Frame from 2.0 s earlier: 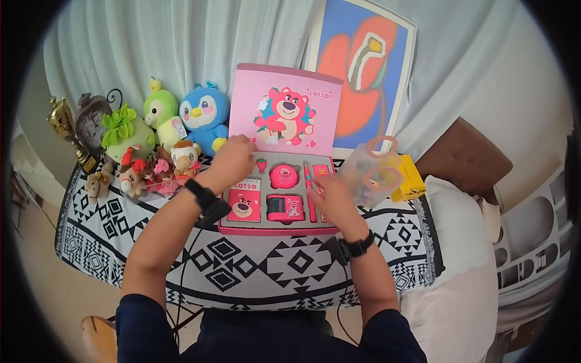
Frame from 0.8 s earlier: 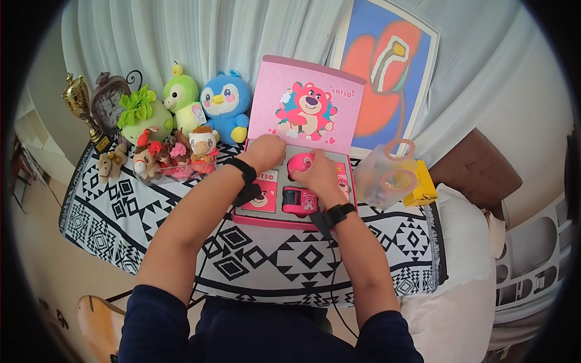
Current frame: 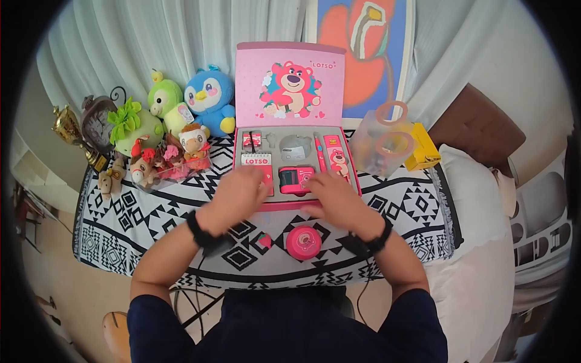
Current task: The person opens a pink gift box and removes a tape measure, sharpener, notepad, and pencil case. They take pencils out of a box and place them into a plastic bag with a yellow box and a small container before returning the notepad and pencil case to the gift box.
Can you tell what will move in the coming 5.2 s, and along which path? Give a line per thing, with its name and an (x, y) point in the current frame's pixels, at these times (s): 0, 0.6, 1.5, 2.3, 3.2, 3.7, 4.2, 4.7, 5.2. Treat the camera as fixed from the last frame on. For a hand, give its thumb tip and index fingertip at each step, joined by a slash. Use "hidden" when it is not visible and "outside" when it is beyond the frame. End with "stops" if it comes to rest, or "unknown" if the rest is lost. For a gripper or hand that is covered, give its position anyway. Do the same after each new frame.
pink Lotso notepad: (257, 171) (257, 182) (220, 242) (212, 234) stops
pink pencil sharpener: (296, 180) (294, 180) (292, 181) (341, 225) stops
small clear case with pink label: (251, 140) (251, 140) (251, 140) (257, 141) (258, 143) (248, 182) (237, 230) (241, 238) (241, 239)
black elastic band: (251, 141) (251, 141) (251, 141) (254, 143) hidden hidden (231, 224) (234, 228) hidden
left hand: (268, 188)/(258, 184) (274, 156)/(254, 150) (234, 220)/(226, 202) (251, 154)/(251, 138) (253, 146)/(261, 141) (259, 154)/(268, 135) (229, 241)/(228, 216) (226, 242)/(230, 232) (220, 245)/(218, 238)
right hand: (304, 215)/(306, 184) (301, 195)/(301, 171) (302, 196)/(306, 174) (346, 240)/(349, 214) (312, 206)/(315, 199) (293, 178)/(300, 172) (236, 216)/(233, 218) (244, 229)/(243, 227) (248, 237)/(245, 225)

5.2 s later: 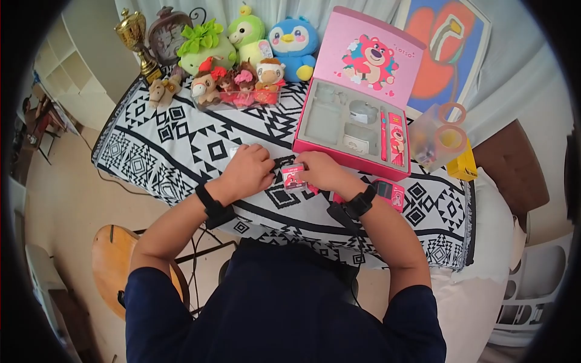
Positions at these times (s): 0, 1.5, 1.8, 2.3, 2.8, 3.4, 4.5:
left hand: (267, 177)/(268, 170) (269, 159)/(272, 147) (271, 174)/(275, 169) (273, 173)/(274, 168) (263, 165)/(267, 161) (272, 171)/(274, 168) (338, 203)/(358, 186)
right hand: (297, 178)/(297, 167) (302, 196)/(300, 185) (291, 175)/(290, 173) (295, 172)/(293, 170) (318, 174)/(314, 169) (346, 176)/(342, 168) (383, 160)/(384, 142)

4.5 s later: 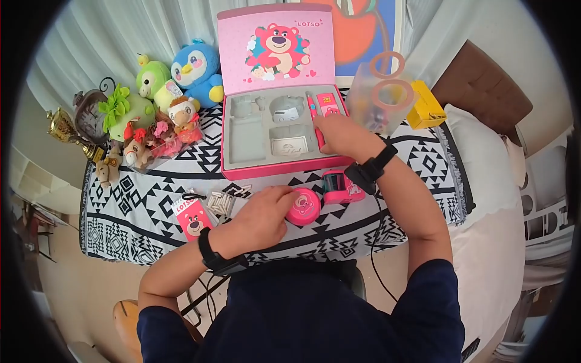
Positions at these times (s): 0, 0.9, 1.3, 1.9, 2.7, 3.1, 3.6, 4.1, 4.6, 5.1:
pink pen with blue grip: (316, 122) (316, 113) (319, 110) (323, 200) (315, 206) stops
pink Lotso pencil box: (330, 109) (330, 109) (330, 109) (330, 109) (330, 112) (325, 105) (378, 165) (388, 163) (384, 186) (394, 191)
bunch of pink pencils: hidden hidden hidden hidden hidden hidden hidden (396, 178) (413, 173) (407, 180)
left hand: (284, 218)/(298, 194) (297, 231)/(306, 191) (295, 231)/(303, 190) (290, 230)/(291, 192) (302, 180)/(308, 163) (287, 169)/(291, 160) (357, 163)/(384, 131) (384, 145)/(391, 139) (363, 184)/(373, 166) (372, 136)/(362, 132)
right hand: (325, 149)/(319, 129) (325, 143)/(322, 140) (327, 140)/(326, 137) (355, 221)/(353, 203) (331, 127)/(338, 126) (333, 124)/(333, 118) (383, 169)/(372, 158) (389, 187)/(394, 155) (428, 184)/(428, 182) (420, 155)/(432, 127)

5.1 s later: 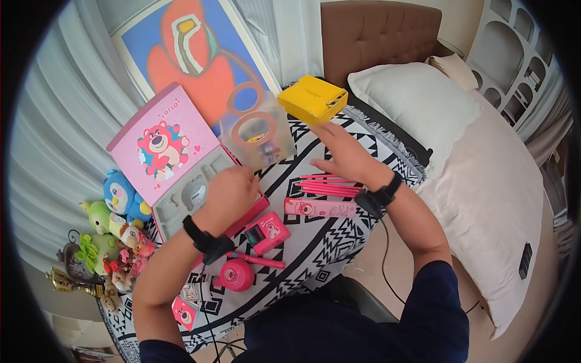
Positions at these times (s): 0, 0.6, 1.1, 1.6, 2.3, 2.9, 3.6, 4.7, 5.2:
translucent bag with ring handles: (257, 133) (273, 139) (306, 173) (286, 146) (224, 119) (267, 124) (244, 121) (246, 127) (246, 127)
slim yellow-orange box: hidden (270, 142) (283, 160) (283, 147) (300, 160) stops
flat yellow stick: hidden hidden hidden (264, 141) (286, 142) stops
small clear container of colorful items: (269, 152) (275, 153) hidden hidden (282, 163) stops
plush horse in red outfit: (136, 241) (136, 241) (136, 241) (136, 241) (136, 241) (136, 241) (136, 241) (135, 244) (123, 252)
left hand: (256, 181)/(247, 183) (229, 140)/(226, 142) (275, 152)/(263, 165) (256, 118)/(256, 132) (196, 80)/(196, 96) (233, 127)/(245, 129) (170, 210)/(167, 212) (135, 258)/(127, 253) (134, 257)/(128, 255)
right hand: (315, 164)/(310, 130) (323, 150)/(317, 138) (345, 181)/(341, 172) (323, 172)/(310, 158) (321, 181)/(316, 175) (290, 119)/(290, 85) (257, 93)/(257, 88) (139, 248)/(124, 235) (129, 255)/(109, 240)

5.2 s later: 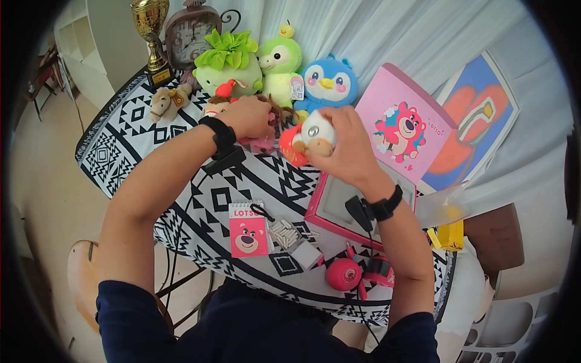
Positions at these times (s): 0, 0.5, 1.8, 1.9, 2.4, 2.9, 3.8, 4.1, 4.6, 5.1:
round pink case: (344, 274) (344, 274) (344, 274) (344, 274) (344, 274) (344, 274) (382, 222) (375, 180) (380, 186) (380, 186)
plush horse in red outfit: (308, 139) (293, 181) (299, 178) stops
pair of small dolls in red and pink: (261, 134) (262, 158) stops
brown plush horse with red hat: (218, 104) (218, 104) (209, 146) (203, 170) (198, 175) stops
left hand: (271, 133)/(261, 117) (273, 160)/(260, 139) (211, 140)/(209, 106) (203, 165)/(202, 136) (227, 205)/(215, 213) (280, 251)/(265, 260) (328, 275)/(327, 268) (331, 268)/(335, 258) (337, 269)/(345, 263) (351, 269)/(363, 257)
right hand: (311, 152)/(320, 113) (298, 190)/(298, 155) (372, 286)/(380, 272) (375, 291)/(384, 279) (373, 298)/(379, 299) (372, 300)/(379, 304) (374, 238)/(395, 205) (368, 190)/(384, 167) (387, 267)/(394, 246) (374, 286)/(387, 257)

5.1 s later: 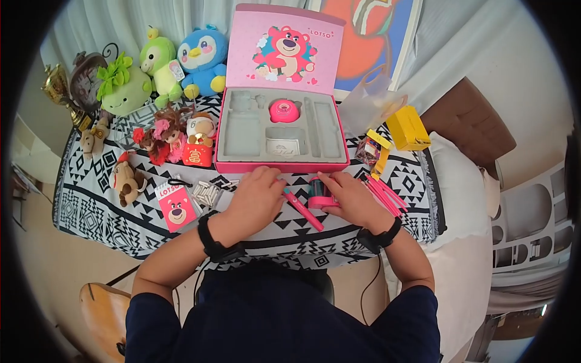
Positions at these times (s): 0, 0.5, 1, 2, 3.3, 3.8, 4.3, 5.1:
small strawberry eraser: (248, 204) (248, 204) (248, 204) (248, 204) (248, 204) (254, 207) (266, 134) (259, 103)
pink pencil sharpener: (325, 193) (281, 139) (285, 143) stops
pink pen with blue grip: (302, 209) (302, 209) (302, 209) (312, 120) (303, 127) (303, 127) hidden hidden
left hand: (278, 201)/(283, 183) (259, 199)/(264, 166) (259, 201)/(264, 166) (260, 202)/(264, 166) (189, 202)/(198, 184) (207, 185)/(216, 166) (222, 184)/(229, 158) (218, 185)/(228, 159)
right hand: (326, 213)/(321, 175) (287, 154)/(276, 121) (297, 165)/(299, 143) (317, 136)/(322, 131) (242, 212)/(232, 189) (252, 212)/(252, 201) (262, 128)/(264, 124) (265, 102)/(262, 102)

